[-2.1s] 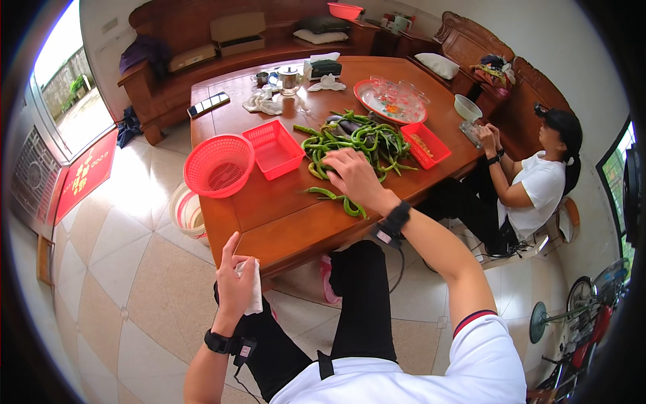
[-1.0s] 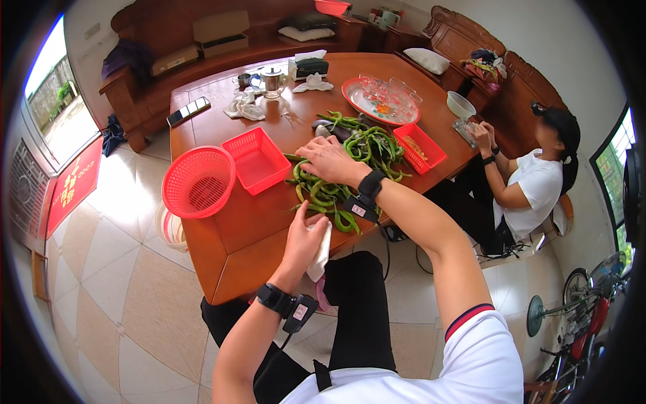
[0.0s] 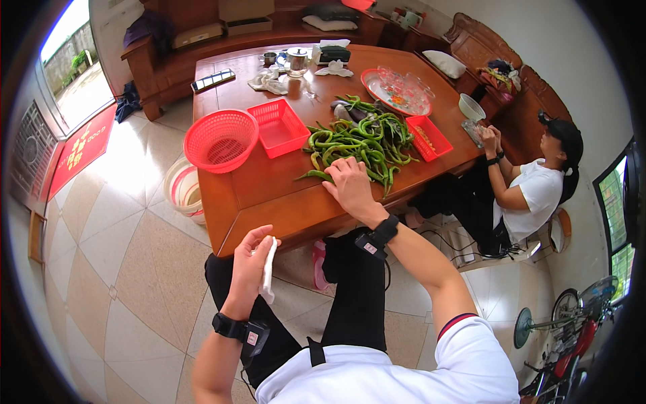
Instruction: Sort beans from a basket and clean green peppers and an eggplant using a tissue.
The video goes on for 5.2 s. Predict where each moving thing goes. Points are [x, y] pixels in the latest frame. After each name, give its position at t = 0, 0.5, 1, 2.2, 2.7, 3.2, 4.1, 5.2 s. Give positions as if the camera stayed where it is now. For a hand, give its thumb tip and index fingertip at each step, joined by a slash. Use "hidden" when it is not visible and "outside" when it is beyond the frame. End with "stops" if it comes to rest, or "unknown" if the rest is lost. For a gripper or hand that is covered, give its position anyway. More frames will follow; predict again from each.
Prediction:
white tissue: [268, 271] [273, 274] [308, 219] [285, 196] [286, 192] [293, 186] [265, 215] [251, 212]
short green pepper: [317, 175] [317, 175] [317, 175] [279, 214] [276, 214] [278, 214] [267, 226] [261, 228]
left hand: [269, 232]/[270, 223] [260, 237]/[256, 229] [263, 226]/[255, 216] [263, 226]/[259, 231] [261, 226]/[256, 230] [262, 226]/[258, 230] [263, 228]/[258, 232] [253, 231]/[252, 227]
right hand: [324, 181]/[328, 170] [279, 249]/[276, 228] [318, 214]/[317, 201] [300, 200]/[293, 190] [301, 198]/[292, 183] [305, 193]/[299, 182] [276, 224]/[272, 217] [265, 220]/[260, 205]

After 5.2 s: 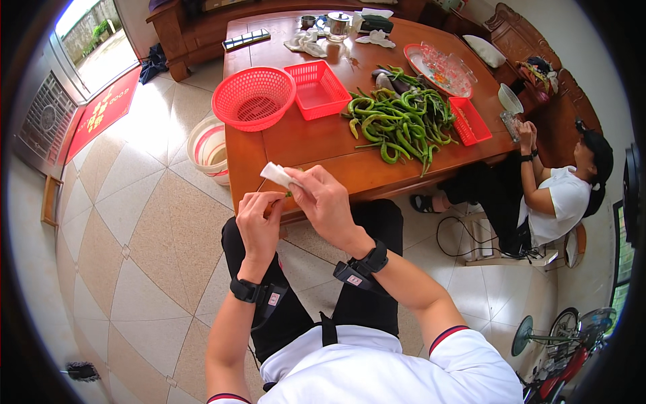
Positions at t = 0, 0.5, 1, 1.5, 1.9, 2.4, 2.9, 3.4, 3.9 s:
white tissue: [280, 176] [291, 177] [286, 180] [281, 185] [332, 149] [272, 193] [295, 190] [286, 186] [260, 191]
short green pepper: [289, 194] [294, 195] [292, 198] [298, 173] [297, 185] [302, 178] [299, 187] [297, 194] [296, 191]
left hand: [279, 196]/[278, 192] [281, 201]/[280, 196] [281, 200]/[280, 196] [278, 200]/[279, 195] [278, 193]/[278, 183] [276, 196]/[272, 195] [284, 197]/[282, 189] [274, 190]/[273, 184] [255, 192]/[254, 187]
right hand: [294, 186]/[290, 169] [310, 184]/[302, 168] [302, 185]/[296, 170] [296, 191]/[296, 183] [342, 148]/[344, 143] [282, 207]/[281, 193] [302, 194]/[300, 182] stops

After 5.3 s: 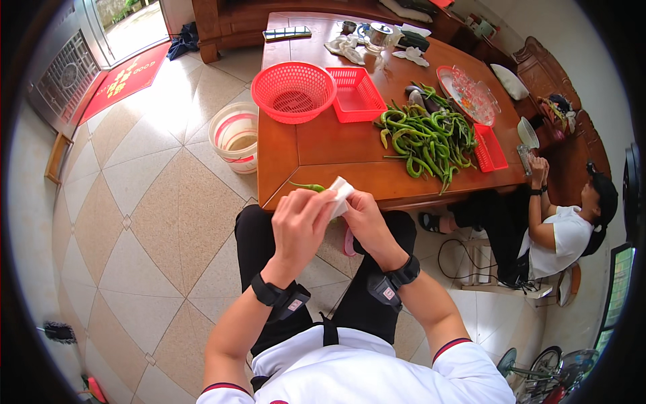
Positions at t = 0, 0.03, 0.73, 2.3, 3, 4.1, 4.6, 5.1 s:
white tissue: [340, 195] [334, 194] [301, 187] [292, 177] [309, 189] [307, 190] [307, 188] [296, 182]
short green pepper: [316, 188] [315, 188] [327, 197] [325, 190] [356, 107] [344, 102] stops
long curved green pepper: hidden hidden hidden hidden hidden hidden [418, 127] [331, 155]
left hand: [327, 201]/[329, 193] [321, 197]/[323, 189] [292, 179]/[290, 173] [286, 173]/[285, 168] [302, 181]/[299, 176] [301, 179]/[298, 176] [301, 179]/[299, 175] [291, 171]/[289, 165]
right hand: [332, 195]/[323, 197] [332, 195]/[323, 197] [333, 200]/[328, 199] [331, 195]/[331, 185] [360, 111]/[362, 102] [408, 137]/[413, 134] [416, 124]/[418, 119] [358, 169]/[361, 159]

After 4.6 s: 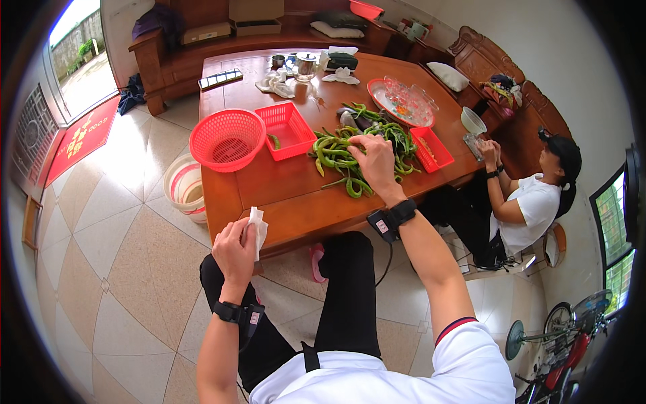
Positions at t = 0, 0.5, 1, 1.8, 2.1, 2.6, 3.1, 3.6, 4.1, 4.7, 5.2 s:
white tissue: [257, 229] [245, 226] [255, 212] [268, 219] [268, 212] [254, 220] [271, 218] [256, 197] [247, 199] [261, 202] [284, 212]
long curved green pepper: [352, 147] [273, 194] [273, 210] [281, 219] [270, 233] [266, 221] [266, 207] [262, 234] [294, 206] [297, 193] [299, 218]
left hand: [250, 222]/[247, 218] [238, 216]/[236, 211] [248, 204]/[242, 203] [263, 216]/[259, 214] [260, 205]/[256, 204] [247, 209]/[242, 207] [260, 213]/[257, 209] [254, 188]/[250, 186] [241, 190]/[237, 190] [250, 195]/[246, 190] [276, 208]/[272, 202]
right hand: [350, 145]/[352, 140] [300, 202]/[301, 192] [288, 226]/[286, 216] [288, 228]/[287, 216] [289, 228]/[291, 220] [291, 203]/[292, 199] [279, 237]/[277, 228] [290, 244]/[282, 237] [303, 222]/[297, 215] [311, 208]/[298, 208] [303, 218]/[290, 222]

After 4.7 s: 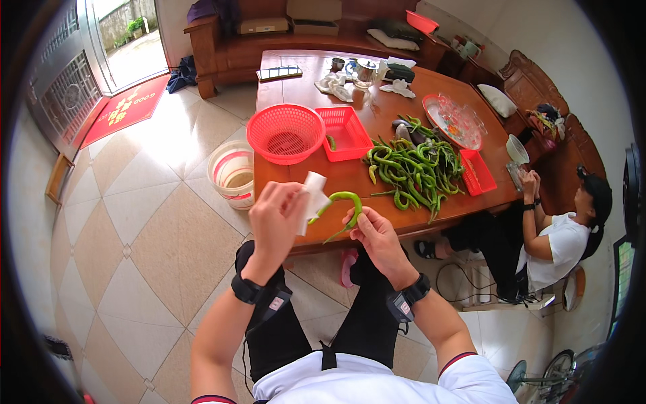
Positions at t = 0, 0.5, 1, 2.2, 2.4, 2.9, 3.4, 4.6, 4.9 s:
white tissue: [312, 199] [334, 212] [343, 227] [322, 257] [326, 270] [316, 248] [289, 230] [326, 227] [319, 218]
long curved green pepper: [347, 196] [345, 220] [327, 207] [320, 217] [335, 220] [367, 191] [322, 206] [312, 203] [322, 224]
left hand: [302, 191]/[299, 185] [326, 207]/[324, 201] [334, 221]/[330, 217] [329, 231]/[330, 222] [341, 242]/[339, 232] [324, 240]/[324, 228] [286, 218]/[286, 212] [324, 222]/[324, 218] [316, 214]/[315, 211]
right hand: [359, 212]/[346, 211] [350, 221]/[336, 223] [342, 223]/[330, 220] [347, 224]/[349, 214] [334, 233]/[330, 224] [377, 193]/[360, 198] [333, 218]/[332, 202] [330, 233]/[331, 220] [333, 233]/[332, 220]

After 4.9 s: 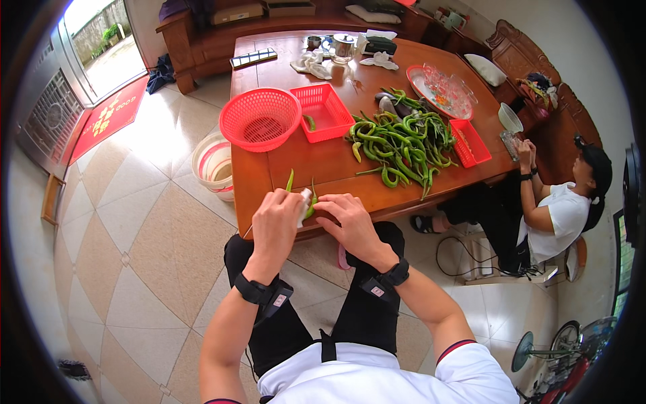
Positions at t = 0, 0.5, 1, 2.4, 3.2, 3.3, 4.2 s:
white tissue: [304, 204] [295, 205] [280, 212] [291, 220] [299, 213] [310, 215] [297, 207]
long curved green pepper: [308, 209] [306, 209] [294, 207] [301, 209] [313, 206] [309, 204] [311, 214]
left hand: [300, 200]/[299, 196] [288, 202]/[289, 196] [272, 207]/[273, 201] [285, 210]/[283, 205] [298, 213]/[297, 208] [314, 228]/[312, 222] [291, 199]/[290, 196]
right hand: [320, 218]/[318, 204] [318, 216]/[315, 198] [314, 220]/[312, 205] [326, 195]/[323, 182] [313, 209]/[314, 199] [312, 208]/[313, 198] [318, 206]/[318, 191]

